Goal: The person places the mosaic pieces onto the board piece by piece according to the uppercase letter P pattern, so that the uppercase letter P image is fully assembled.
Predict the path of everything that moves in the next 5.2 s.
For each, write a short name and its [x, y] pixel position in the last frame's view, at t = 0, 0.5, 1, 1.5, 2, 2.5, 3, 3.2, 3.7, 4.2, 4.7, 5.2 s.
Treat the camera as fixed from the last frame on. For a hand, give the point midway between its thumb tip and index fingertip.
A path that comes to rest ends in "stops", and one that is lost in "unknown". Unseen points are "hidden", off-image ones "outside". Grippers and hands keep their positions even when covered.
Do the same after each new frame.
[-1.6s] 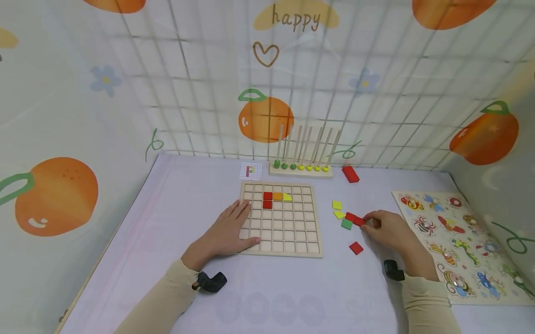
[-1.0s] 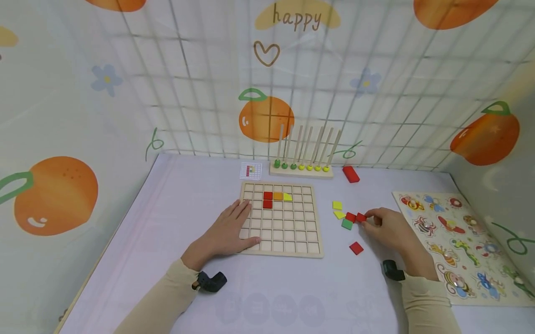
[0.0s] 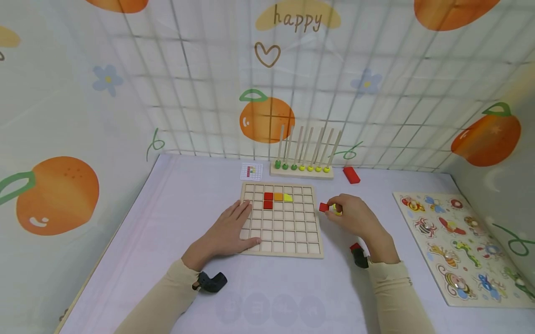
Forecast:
red square tile: [324, 207] [296, 204] [271, 206] [267, 213] stops
right hand: [326, 211] [297, 207] [273, 208] [269, 215] [268, 215] [268, 215] [279, 210] [291, 209] [331, 215] [353, 222] stops

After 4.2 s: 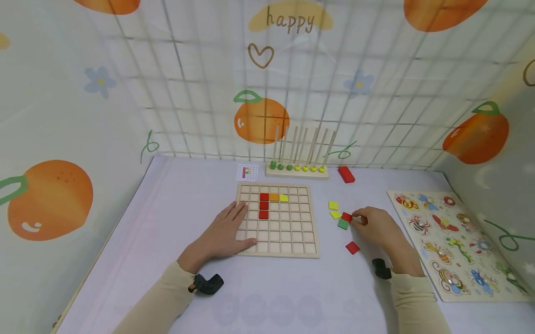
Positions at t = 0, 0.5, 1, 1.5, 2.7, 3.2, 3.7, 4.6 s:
red square tile: [346, 217] [346, 217] [348, 216] [337, 212] [284, 210] [266, 214] [263, 219] [263, 224]
right hand: [349, 221] [347, 221] [349, 220] [338, 216] [286, 213] [266, 216] [265, 220] [265, 224]

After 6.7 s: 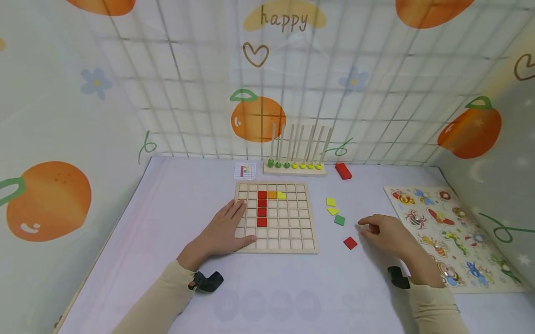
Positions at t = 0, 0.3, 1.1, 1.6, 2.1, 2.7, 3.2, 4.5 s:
red square tile: [350, 243] [350, 243] [349, 244] [347, 241] [346, 236] [339, 228] [322, 225] [270, 226]
right hand: [356, 230] [353, 233] [348, 243] [347, 242] [348, 238] [342, 231] [325, 228] [270, 228]

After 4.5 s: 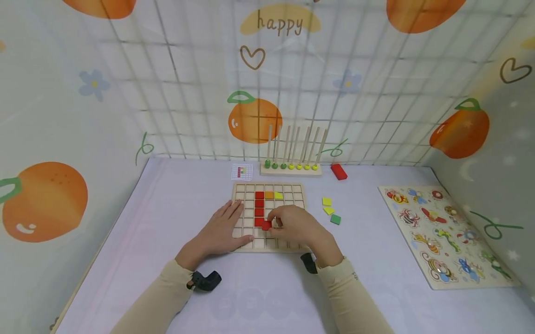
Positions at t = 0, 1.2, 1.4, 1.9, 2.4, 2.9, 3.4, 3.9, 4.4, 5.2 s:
right hand: [267, 228] [259, 233] [259, 233] [265, 227] [301, 223] [338, 224] [337, 222] [336, 222] [337, 222] [331, 219]

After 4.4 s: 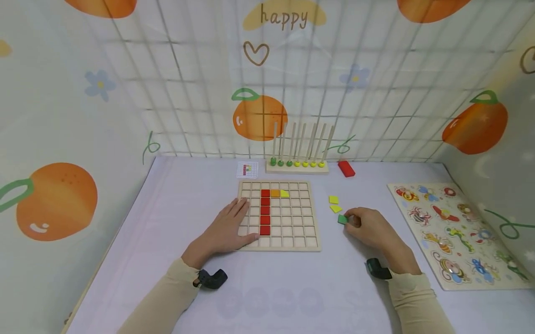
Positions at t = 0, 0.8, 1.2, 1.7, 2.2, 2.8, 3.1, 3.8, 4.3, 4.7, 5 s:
green square tile: [343, 219] [334, 214] [316, 208] [287, 203] [273, 201] [276, 202] [276, 205] [276, 210] stops
right hand: [344, 221] [338, 217] [320, 210] [290, 205] [275, 203] [278, 204] [278, 206] [285, 205] [311, 204] [335, 204] [342, 207]

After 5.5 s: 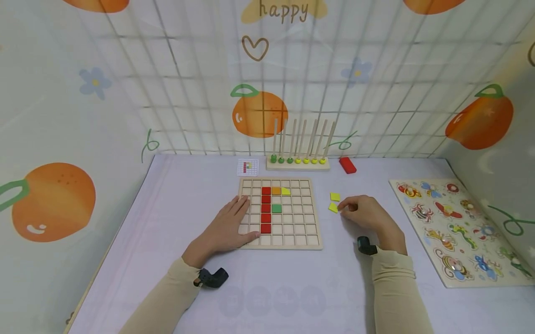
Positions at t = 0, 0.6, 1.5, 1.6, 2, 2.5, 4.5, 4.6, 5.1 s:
yellow trapezoid tile: [334, 207] [333, 207] [332, 208] [332, 208] [329, 206] [317, 204] [286, 207] stops
right hand: [339, 211] [332, 208] [330, 211] [330, 211] [327, 208] [315, 206] [282, 208] stops

